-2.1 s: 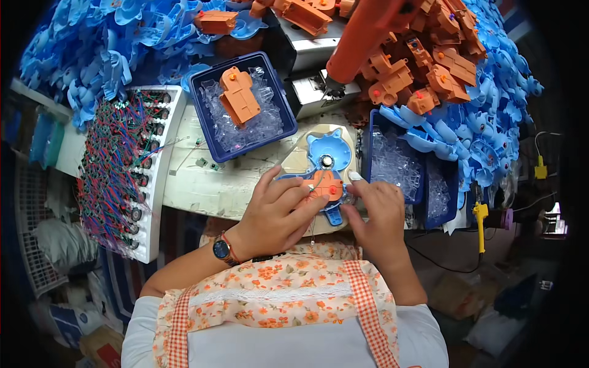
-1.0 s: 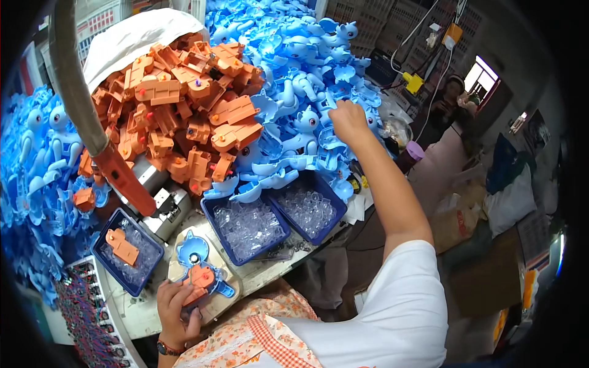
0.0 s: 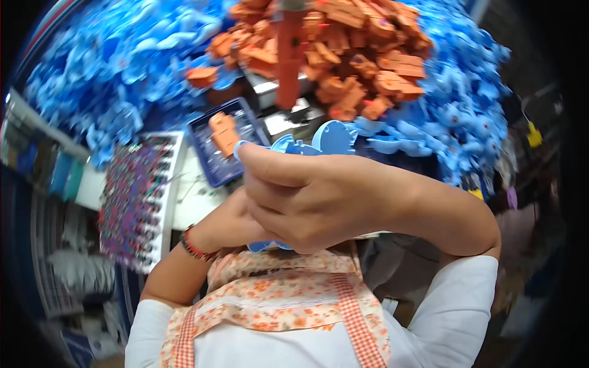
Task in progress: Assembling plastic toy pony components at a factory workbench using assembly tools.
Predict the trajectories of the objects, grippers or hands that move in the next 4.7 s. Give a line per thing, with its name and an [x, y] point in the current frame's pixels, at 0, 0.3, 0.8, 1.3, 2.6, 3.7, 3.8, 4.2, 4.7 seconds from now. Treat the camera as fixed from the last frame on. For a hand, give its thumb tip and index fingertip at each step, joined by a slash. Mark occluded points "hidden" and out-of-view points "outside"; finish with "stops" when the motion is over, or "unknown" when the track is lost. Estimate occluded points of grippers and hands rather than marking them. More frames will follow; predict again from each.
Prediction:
blue pony shell half with eye (outer body): [299, 156] [203, 187] [249, 192] [254, 197] [271, 184] [289, 197] stops
left hand: [290, 228]/[297, 181] [203, 201]/[214, 191] [250, 217]/[251, 202] [256, 220]/[254, 203] [251, 202]/[245, 188] [248, 244]/[243, 215] [262, 230]/[250, 192] [261, 231]/[259, 197] [260, 233]/[261, 201]
right hand: [288, 188]/[275, 173] [296, 218]/[285, 214] [279, 227]/[274, 221] [264, 217]/[261, 212] [292, 190]/[297, 159] [316, 222]/[310, 215] [315, 223]/[309, 215] [298, 246]/[301, 199] [299, 244]/[303, 201]

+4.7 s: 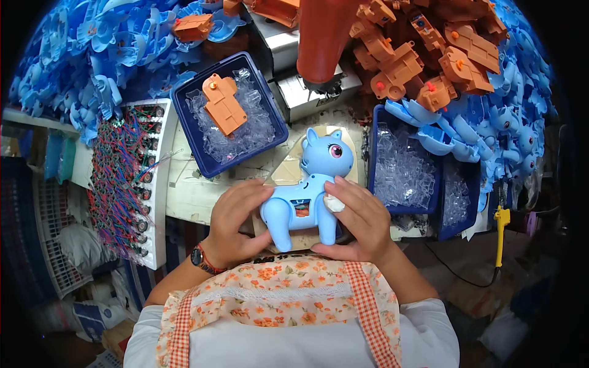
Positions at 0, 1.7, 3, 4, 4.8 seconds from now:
blue pony shell half with eye (outer body): [308, 191] [320, 186] stops
orange electric screwdriver: [324, 35] [385, 40] [355, 57] [431, 96] [417, 51]
left hand: [270, 226]/[273, 191] [328, 175]/[323, 141] [326, 172]/[319, 139] [325, 173]/[320, 142] [296, 171]/[307, 152]
right hand: [314, 247]/[328, 201] [329, 15]/[353, 3] [300, 61]/[325, 45] [407, 98]/[398, 58] [366, 23]/[372, 15]

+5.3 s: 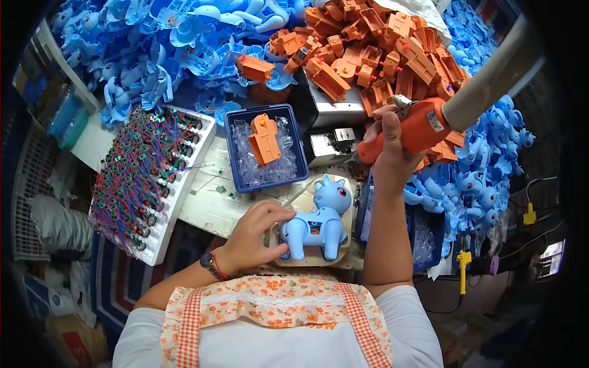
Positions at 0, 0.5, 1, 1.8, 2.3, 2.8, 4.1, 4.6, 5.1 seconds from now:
orange electric screwdriver: [410, 131] [411, 132] [416, 161] [392, 167] [378, 176] [408, 138] [425, 192] [429, 216] [406, 235]
right hand: [384, 113]/[383, 111] [389, 113]/[388, 113] [427, 158]/[399, 110] [374, 164]/[373, 132] [346, 181]/[344, 169] [392, 111]/[395, 111] [435, 204]/[405, 139] [422, 228]/[416, 172] [370, 257]/[380, 204]

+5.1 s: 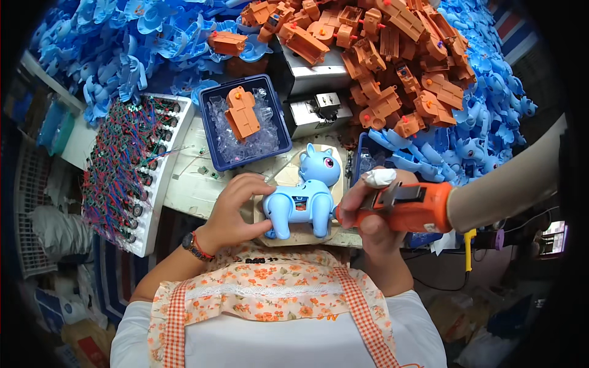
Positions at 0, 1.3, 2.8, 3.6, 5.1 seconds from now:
orange electric screwdriver: [400, 207] [387, 88] [384, 86] [294, 169] [377, 61]
left hand: [270, 222]/[275, 191] [277, 221]/[275, 185] [282, 235]/[280, 189] [290, 234]/[281, 187] [245, 147]/[245, 142]
right hand: [358, 234]/[367, 172] [370, 66]/[365, 73] [367, 65]/[366, 68] [253, 218]/[263, 136] [373, 189]/[377, 177]

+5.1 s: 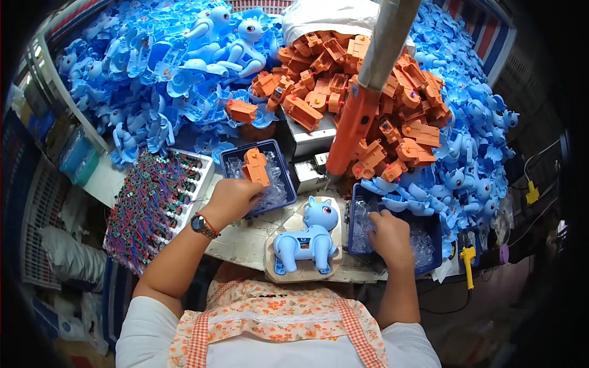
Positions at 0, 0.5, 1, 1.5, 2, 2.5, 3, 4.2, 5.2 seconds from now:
blue pony shell half with eye (outer body): [308, 238] [308, 238] [308, 238] [308, 238] [308, 238] [308, 238] [319, 232] [287, 211] [282, 256]
blue pony shell half holding an orange gearbox: hidden hidden hidden hidden hidden hidden hidden [292, 235] [283, 267]
small clear plastic piece: hidden hidden [281, 207] [302, 238] [301, 238] hidden hidden hidden hidden
small clear plastic piece: hidden hidden [381, 212] [310, 236] [306, 237] hidden hidden hidden hidden
left hand: [258, 200]/[258, 195] [252, 198]/[252, 195] [271, 207]/[268, 201] [298, 239]/[303, 234] [295, 244]/[297, 237] [296, 254]/[299, 242] [299, 252]/[304, 228] [283, 244]/[284, 220] [275, 266]/[271, 231]
right hand: [370, 229]/[372, 218] [367, 227]/[370, 223] [385, 213]/[380, 208] [318, 236]/[319, 227] [310, 245]/[311, 234] [310, 252]/[312, 245] [357, 228]/[351, 223] [306, 241]/[312, 232] [311, 294]/[308, 232]

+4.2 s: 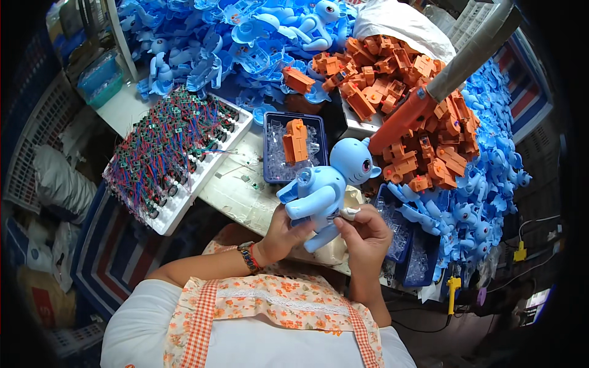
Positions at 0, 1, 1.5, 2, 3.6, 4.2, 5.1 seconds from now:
blue pony shell half with eye (outer body): [324, 189] [333, 233] [221, 251] hidden hidden hidden hidden
blue pony shell half holding an orange gearbox: [322, 213] [307, 243] [207, 254] hidden hidden hidden hidden
empty blue pony shell half: hidden hidden hidden hidden [333, 218] [324, 221] [323, 232]
orange gearbox: [295, 141] [295, 141] [295, 141] [295, 141] [295, 141] [298, 144] [320, 194]
left hand: [311, 220]/[315, 197] [291, 241]/[304, 204] [195, 272]/[196, 232] [209, 130]/[214, 106] [309, 233]/[329, 215] [283, 145]/[306, 141] [307, 206]/[320, 186]
right hand: [333, 223]/[344, 216] [329, 277]/[348, 214] [300, 259]/[302, 227] [351, 257]/[354, 246] [360, 215]/[367, 195] [311, 263]/[316, 248] [329, 223]/[347, 184]

